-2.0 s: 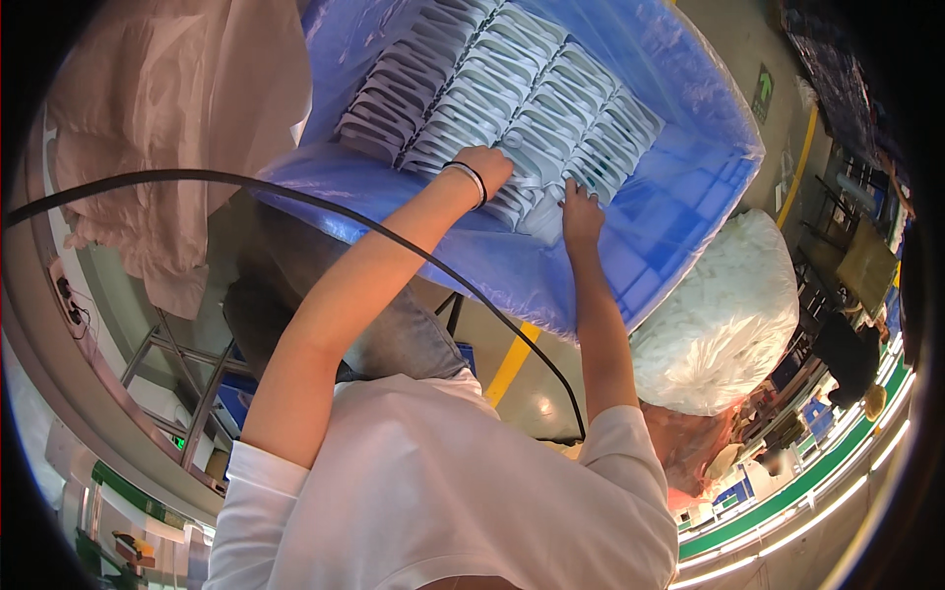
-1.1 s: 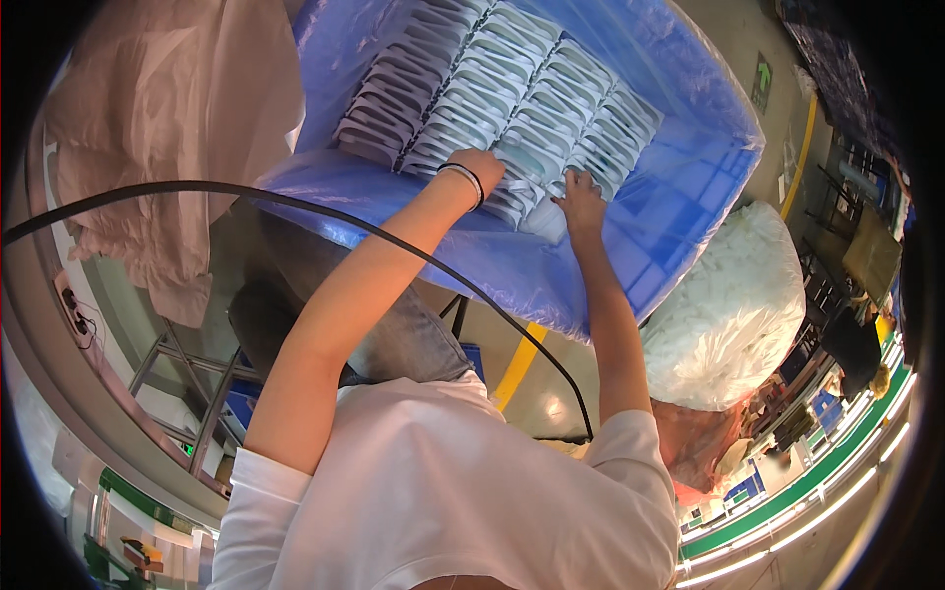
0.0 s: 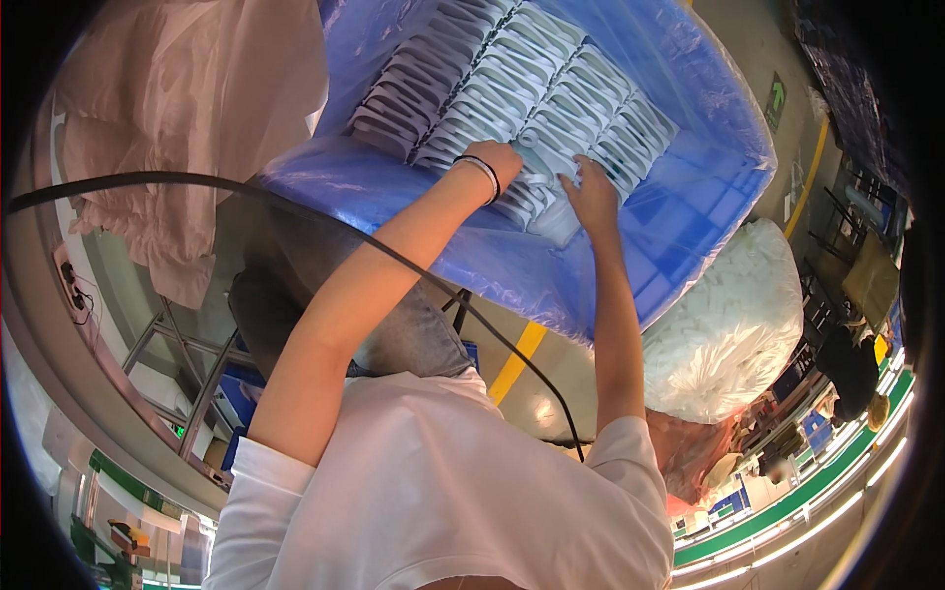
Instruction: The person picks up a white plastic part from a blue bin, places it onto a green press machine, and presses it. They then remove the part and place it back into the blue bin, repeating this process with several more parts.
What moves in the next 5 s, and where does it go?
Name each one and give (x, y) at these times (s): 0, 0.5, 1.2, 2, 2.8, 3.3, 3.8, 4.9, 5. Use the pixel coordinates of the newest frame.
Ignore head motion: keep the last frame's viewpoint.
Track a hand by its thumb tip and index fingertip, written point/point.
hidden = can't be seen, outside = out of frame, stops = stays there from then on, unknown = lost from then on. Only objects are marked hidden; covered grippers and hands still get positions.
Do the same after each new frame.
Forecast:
white curved plastic bracket: (536, 171) (533, 170) (537, 168) (537, 169) (558, 223) (570, 203) (570, 201) (571, 204) (564, 208)
left hand: (495, 173)/(501, 169) (492, 167)/(497, 162) (495, 166)/(500, 158) (496, 170)/(502, 162) (540, 217)/(548, 206) (525, 184)/(523, 181) (517, 185)/(511, 184) (556, 215)/(561, 202) (545, 207)/(546, 198)
right hand: (566, 174)/(577, 163) (563, 170)/(567, 167) (550, 156)/(554, 148) (551, 160)/(552, 156) (559, 231)/(562, 216) (580, 223)/(579, 213) stops

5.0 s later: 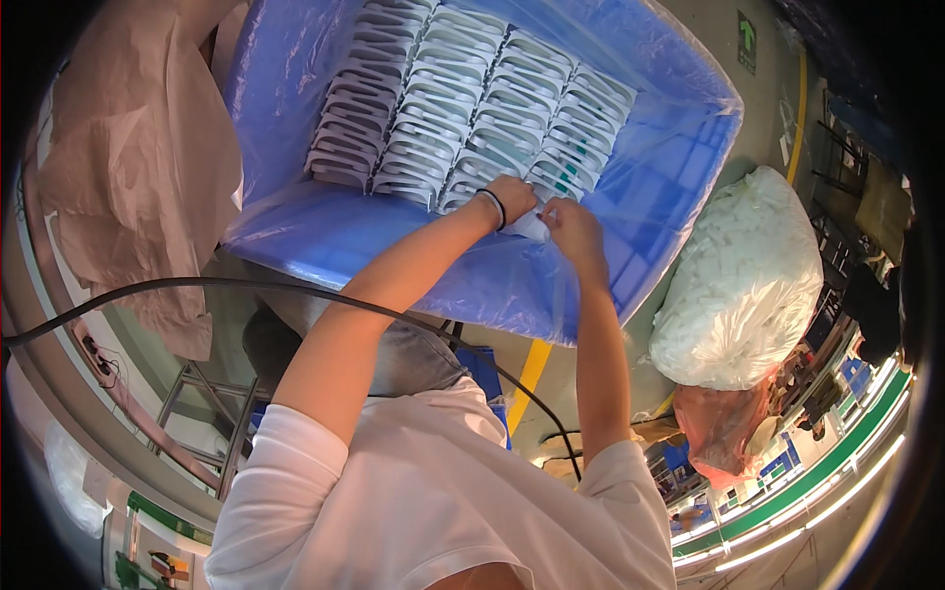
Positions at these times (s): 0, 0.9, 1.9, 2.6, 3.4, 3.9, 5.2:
white curved plastic bracket: (540, 205) (554, 198) (553, 202) (548, 197) (546, 194) (543, 193) (562, 205)
left hand: (520, 207)/(521, 198) (534, 215)/(531, 218) (528, 214)/(525, 214) (533, 218)/(527, 220) (531, 215)/(526, 218) (532, 209)/(529, 211) (552, 208)/(548, 206)
right hand: (551, 217)/(550, 208) (580, 202)/(578, 203) (573, 203)/(570, 202) (560, 201)/(560, 205) (559, 203)/(557, 200) (557, 204)/(556, 198) (566, 265)/(569, 260)

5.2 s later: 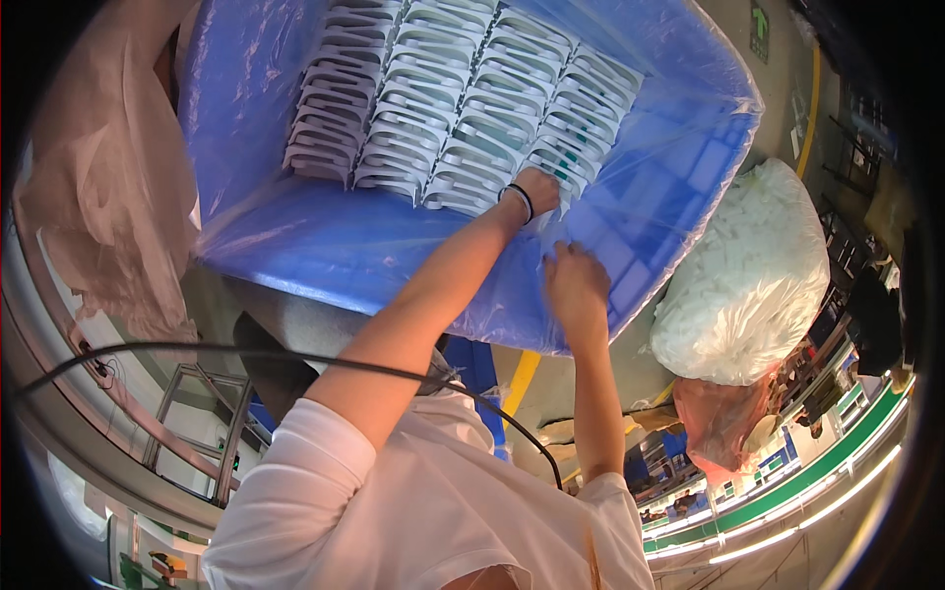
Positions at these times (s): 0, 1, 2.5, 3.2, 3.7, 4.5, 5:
white curved plastic bracket: (555, 192) (557, 169) (553, 174) (553, 169) (559, 169) hidden hidden
left hand: (544, 196)/(540, 193) (408, 301)/(403, 293) (434, 266)/(421, 276) (434, 266)/(423, 273) (424, 295)/(416, 288) outside outside
right hand: (557, 261)/(561, 255) (567, 182)/(565, 174) (532, 200)/(541, 182) (544, 180)/(546, 177) (553, 182)/(572, 177) outside (306, 582)/(296, 589)

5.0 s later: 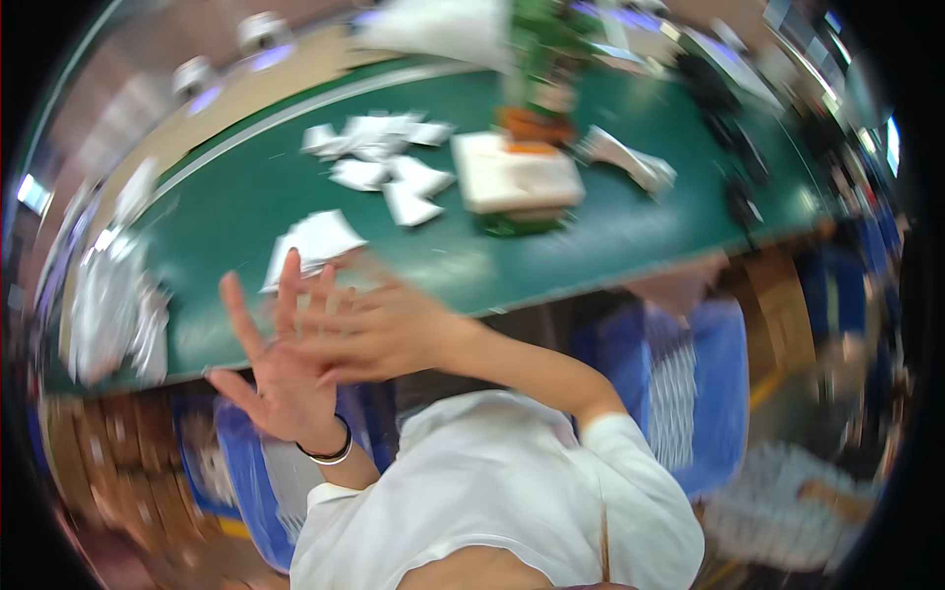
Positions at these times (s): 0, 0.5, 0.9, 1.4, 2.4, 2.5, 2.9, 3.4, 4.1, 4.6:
white curved plastic bracket: (628, 159) (628, 159) (628, 159) (628, 159) (729, 217) (758, 363) (627, 457) (614, 457) (606, 461) (614, 468)
left hand: (211, 400)/(218, 299) (247, 282)/(240, 254) (262, 234)/(261, 207) (193, 237)/(183, 230) (561, 305)/(584, 304) (590, 254)/(606, 227) (592, 214)/(588, 190) (587, 214)/(583, 195) (578, 215)/(573, 199) (580, 220)/(572, 199)
right hand: (328, 376)/(295, 348) (411, 210)/(404, 187) (418, 225)/(410, 197) (398, 207)/(393, 184) (721, 267)/(721, 262) (742, 374)/(739, 378) (627, 465)/(633, 463) (613, 465)/(619, 459) (602, 464)/(607, 457) (619, 474)/(621, 470)

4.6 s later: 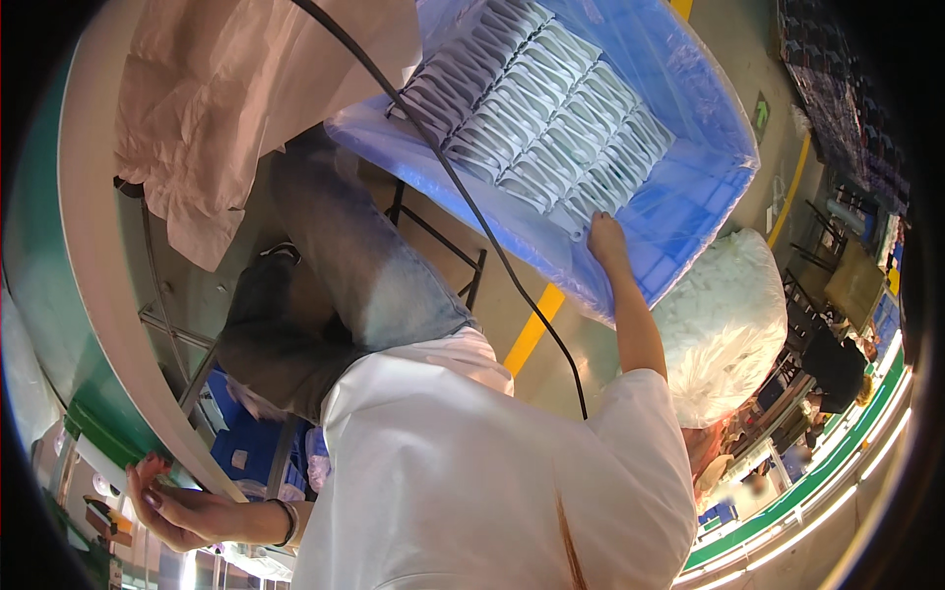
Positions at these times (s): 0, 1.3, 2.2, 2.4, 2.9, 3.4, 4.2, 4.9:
white curved plastic bracket: (585, 224) (570, 215) (567, 217) (569, 217) (574, 211) hidden hidden hidden
left hand: (147, 495)/(123, 466) (152, 498)/(128, 471) (153, 495)/(131, 471) (150, 498)/(126, 471) (152, 498)/(130, 471) (165, 498)/(144, 458) (252, 554)/(246, 560) (268, 541)/(268, 545)
right hand: (595, 230)/(596, 221) (576, 218)/(579, 212) (564, 227)/(569, 210) (565, 226)/(574, 212) (568, 217)/(578, 218) (660, 140)/(659, 129) (216, 565)/(205, 566) (205, 513)/(194, 518)

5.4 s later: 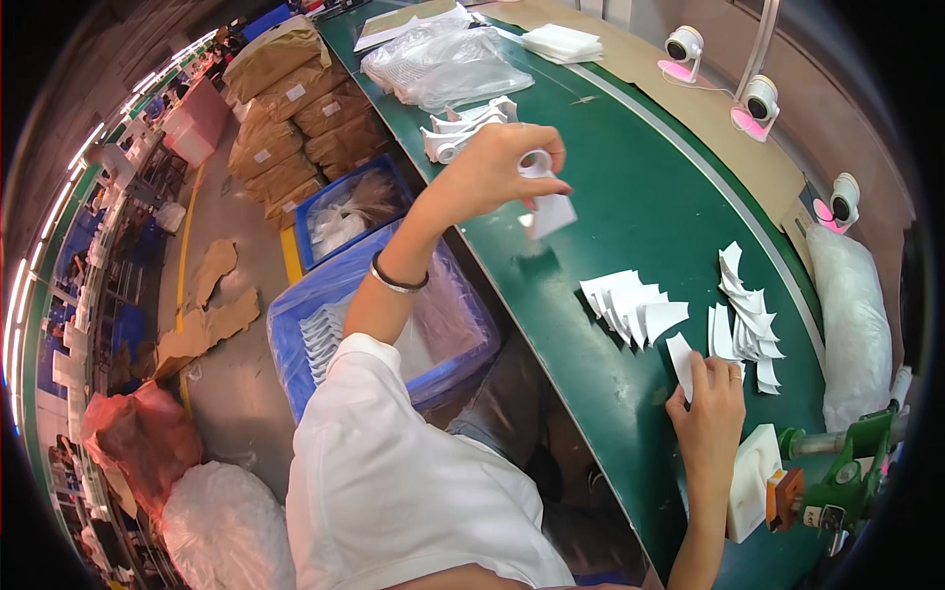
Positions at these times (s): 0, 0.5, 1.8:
white curved plastic bracket: (542, 189) (757, 320) (737, 422)
white flat plastic cover piece: (681, 363) (773, 420) (751, 438)
left hand: (561, 186)/(548, 166) (717, 341)/(730, 333) (691, 423)/(712, 419)
right hand: (692, 391)/(702, 355) (753, 447)/(783, 414) (714, 457)/(735, 441)

